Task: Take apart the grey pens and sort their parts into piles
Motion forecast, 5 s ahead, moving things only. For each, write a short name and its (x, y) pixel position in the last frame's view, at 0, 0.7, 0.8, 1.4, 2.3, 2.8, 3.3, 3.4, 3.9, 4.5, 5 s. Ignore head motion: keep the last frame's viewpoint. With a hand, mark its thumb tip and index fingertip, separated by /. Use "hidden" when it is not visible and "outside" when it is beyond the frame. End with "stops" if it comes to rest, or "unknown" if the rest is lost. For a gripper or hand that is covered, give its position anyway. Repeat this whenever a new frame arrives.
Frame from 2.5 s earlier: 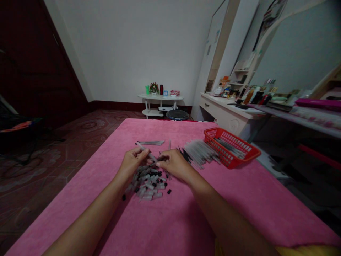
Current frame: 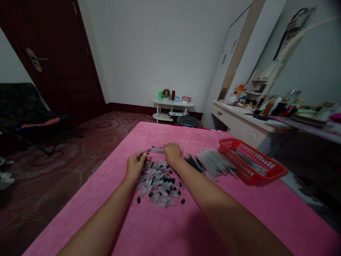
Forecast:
grey pen with black tip: (159, 151) (156, 144) (157, 149) (156, 152) (158, 151) (159, 152) (158, 154) (157, 154) (157, 154) (156, 151) (152, 145)
left hand: (148, 153)/(150, 153) (151, 150)/(152, 149) (157, 150)/(160, 148) (163, 154)/(163, 156) (160, 153)/(159, 151) (164, 155)/(162, 154) (160, 153)/(158, 149) (160, 153)/(158, 149) (160, 154)/(159, 152) (152, 148)/(152, 147) (156, 151)/(157, 148)
right hand: (168, 153)/(166, 149) (165, 155)/(163, 152) (163, 160)/(161, 158) (166, 167)/(166, 166) (162, 164)/(160, 173) (161, 171)/(162, 174) (162, 162)/(162, 175) (161, 163)/(162, 175) (162, 167)/(164, 169) (160, 170)/(162, 176) (156, 182)/(158, 178)

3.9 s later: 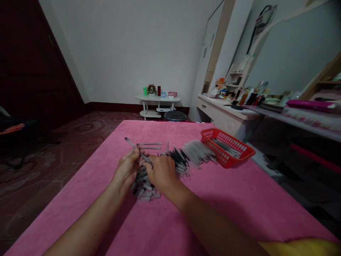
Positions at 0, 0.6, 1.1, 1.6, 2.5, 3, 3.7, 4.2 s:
grey pen with black tip: (138, 151) (136, 148) (132, 142) (147, 148) stops
left hand: (141, 150)/(140, 149) (132, 146)/(132, 144) (137, 148)/(138, 144) (143, 159)/(146, 155) (141, 159)/(146, 157) stops
right hand: (143, 162)/(146, 165) (141, 166)/(143, 172) (139, 179)/(142, 174) (159, 151)/(159, 161) (158, 157)/(159, 159) (157, 160)/(159, 158) (156, 160)/(159, 158) (158, 156)/(160, 159)

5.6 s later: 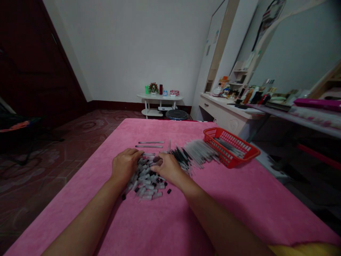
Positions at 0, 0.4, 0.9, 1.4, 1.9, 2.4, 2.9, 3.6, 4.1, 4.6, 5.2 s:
grey pen: (150, 154) (151, 152) (135, 154) (136, 152) (149, 157) (193, 146) hidden hidden hidden hidden hidden
left hand: (140, 157)/(143, 154) (143, 152)/(144, 141) (126, 140)/(131, 142) (130, 142)/(134, 144) (145, 146)/(149, 148) (112, 155)/(114, 153) (116, 156)/(117, 154) stops
right hand: (153, 167)/(154, 161) (158, 156)/(157, 161) (153, 168)/(151, 173) (182, 154)/(183, 154) (158, 165)/(158, 162) (197, 148)/(195, 146) (211, 148)/(210, 146) (206, 149)/(206, 147) (171, 147)/(171, 145) unknown

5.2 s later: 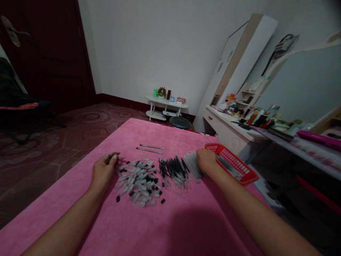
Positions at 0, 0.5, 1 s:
right hand: (200, 156)/(199, 156) (184, 165)/(184, 161) (205, 158)/(204, 157)

